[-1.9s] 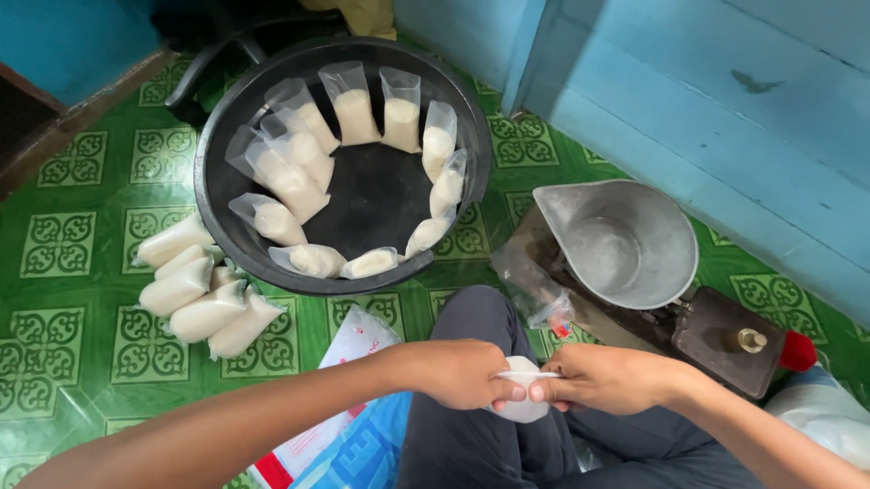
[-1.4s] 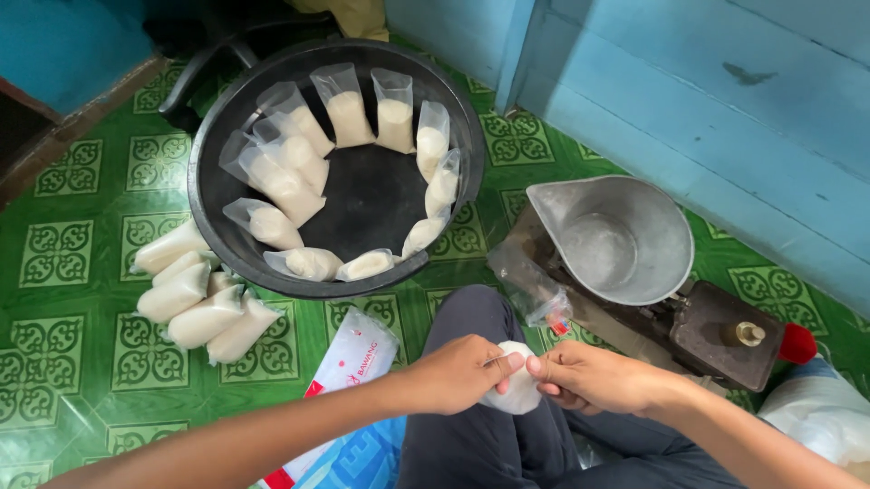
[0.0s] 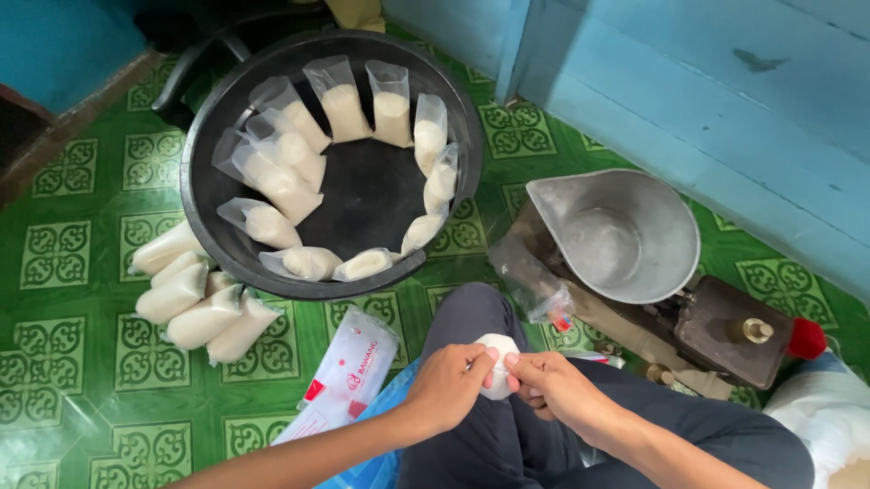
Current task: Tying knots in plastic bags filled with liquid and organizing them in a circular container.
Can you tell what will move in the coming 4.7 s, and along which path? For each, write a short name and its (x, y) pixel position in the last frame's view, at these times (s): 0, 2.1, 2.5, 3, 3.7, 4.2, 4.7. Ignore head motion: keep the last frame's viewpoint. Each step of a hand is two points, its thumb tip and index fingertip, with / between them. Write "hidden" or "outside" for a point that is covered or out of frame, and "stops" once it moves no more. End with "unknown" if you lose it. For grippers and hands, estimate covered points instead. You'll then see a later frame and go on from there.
small clear plastic bag with white filling: (496, 365) hidden (665, 456) (626, 420) (638, 441) (578, 382) (783, 421)
right hand: (510, 355)/(522, 391) (752, 472)/(738, 482) (695, 439)/(711, 430) (683, 380)/(670, 363) (674, 438)/(701, 462) (604, 384)/(589, 411) (565, 435)/(550, 437)

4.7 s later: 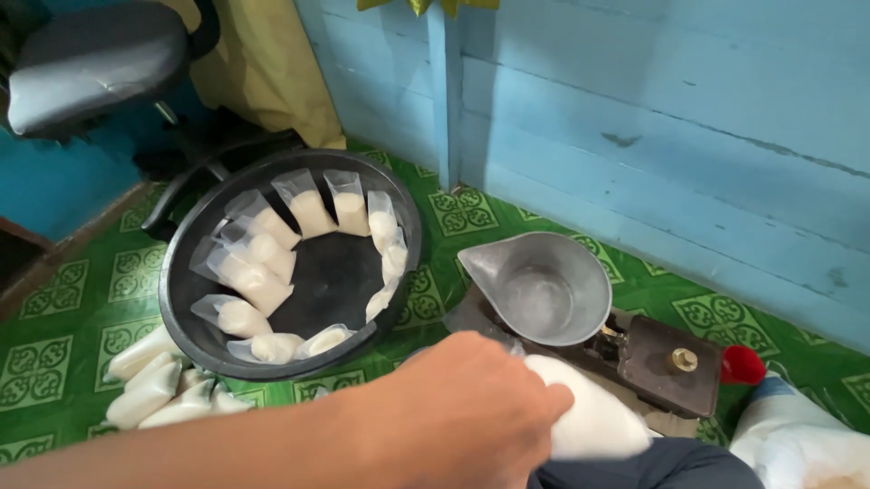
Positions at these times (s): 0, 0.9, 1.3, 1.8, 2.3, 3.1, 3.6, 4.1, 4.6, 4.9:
small clear plastic bag with white filling: (587, 414) (431, 396) (427, 405) (431, 397) (428, 392) (430, 382) (435, 383) (429, 383) stops
left hand: (532, 431)/(517, 415) (416, 400)/(416, 402) (413, 398)/(409, 409) (417, 388)/(416, 400) (417, 391)/(420, 379) (425, 378)/(421, 370) (436, 372)/(429, 369) (431, 382)/(428, 363) (427, 377)/(426, 373) (420, 379)/(421, 355)
right hand: (495, 483)/(482, 488) (446, 406)/(450, 407) (449, 395)/(446, 409) (448, 386)/(446, 400) (443, 405)/(436, 392) (450, 381)/(439, 370) (441, 370)/(438, 373) (445, 370)/(429, 374) (432, 368)/(438, 371) (433, 378)/(434, 369)

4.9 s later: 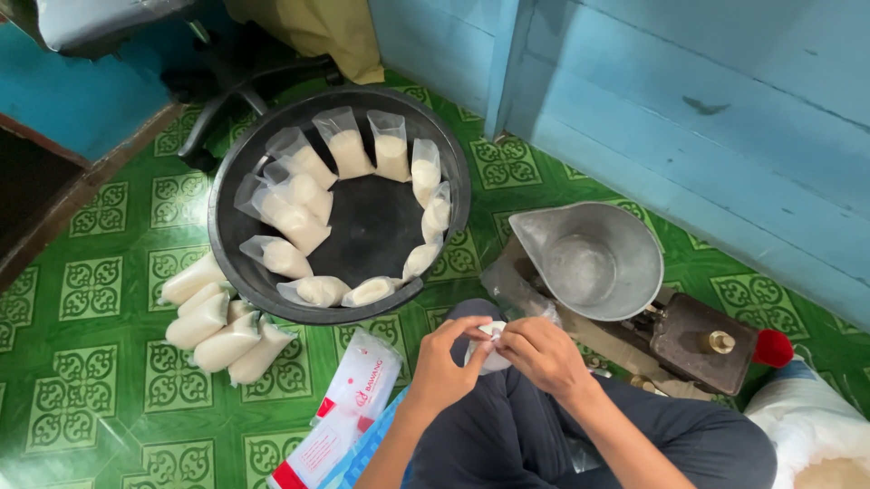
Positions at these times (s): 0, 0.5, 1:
left hand: (485, 346)/(488, 323) (490, 337)/(486, 333) (480, 328)/(473, 329)

